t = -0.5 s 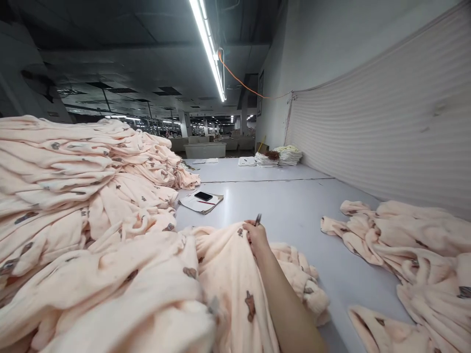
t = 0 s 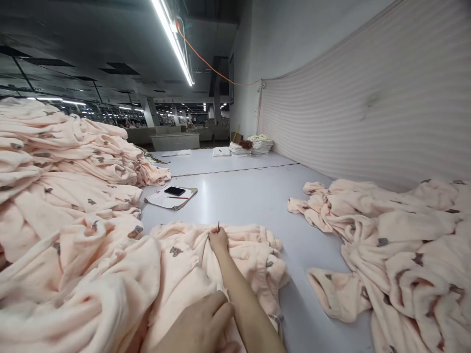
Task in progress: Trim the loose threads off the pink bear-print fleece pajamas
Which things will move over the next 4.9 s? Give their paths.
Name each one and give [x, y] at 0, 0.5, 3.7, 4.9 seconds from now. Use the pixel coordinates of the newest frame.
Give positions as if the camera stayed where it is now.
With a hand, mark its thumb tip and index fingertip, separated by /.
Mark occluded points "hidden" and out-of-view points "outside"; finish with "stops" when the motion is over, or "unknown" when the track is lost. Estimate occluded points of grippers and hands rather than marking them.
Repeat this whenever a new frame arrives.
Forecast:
black thread snips: [219, 227] [276, 274] [264, 261] [258, 264]
pink bear-print fleece pajama garment: [217, 279] [211, 275] [206, 246] [202, 248]
left hand: [211, 341]/[223, 318] [188, 312]/[204, 292] unknown
right hand: [209, 228]/[212, 226] [262, 278]/[257, 265] [253, 256]/[254, 246] [252, 259]/[248, 253]

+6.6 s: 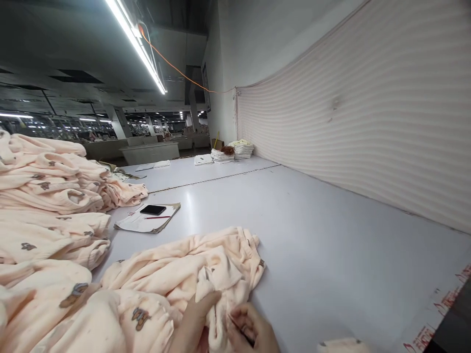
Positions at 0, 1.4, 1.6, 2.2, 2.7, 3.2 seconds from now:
black thread snips: [246, 336] hidden [286, 309] [263, 332] [268, 330] [264, 341]
pink bear-print fleece pajama garment: [191, 282] hidden [206, 313] [201, 343] [199, 350] outside

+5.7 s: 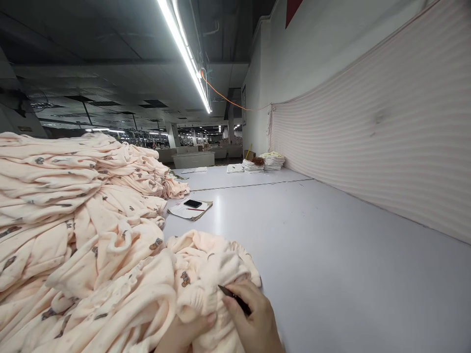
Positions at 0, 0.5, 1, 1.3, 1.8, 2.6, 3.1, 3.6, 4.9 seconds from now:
black thread snips: [236, 299] [259, 269] [308, 242] [265, 256] [279, 263] [277, 266] [276, 284] [277, 274] [282, 280]
pink bear-print fleece pajama garment: [212, 289] [197, 304] [244, 297] [220, 290] [222, 277] [224, 274] [225, 275] [225, 276] [226, 283]
right hand: [227, 301]/[221, 294] [259, 262]/[260, 262] [285, 239]/[289, 243] [257, 255]/[253, 261] [279, 268]/[275, 262] [273, 267]/[269, 262] [271, 282]/[264, 275] [274, 274]/[271, 270] [275, 276]/[274, 271]

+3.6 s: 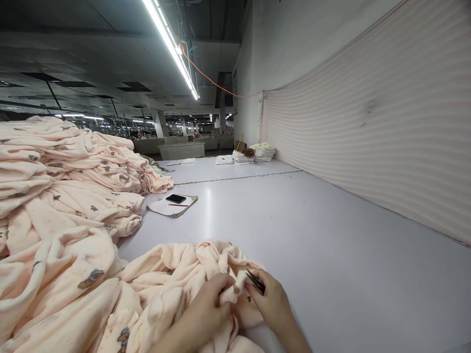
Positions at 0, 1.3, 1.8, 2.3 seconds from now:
black thread snips: [256, 282] [259, 294] [248, 315] [239, 329]
pink bear-print fleece pajama garment: [193, 292] [191, 304] [186, 305] [181, 310]
left hand: [227, 299]/[234, 287] [211, 305]/[220, 297] [228, 321]/[223, 287] [223, 328]/[229, 296]
right hand: [253, 283]/[249, 278] [251, 290]/[251, 282] [232, 315]/[236, 312] [238, 329]/[235, 309]

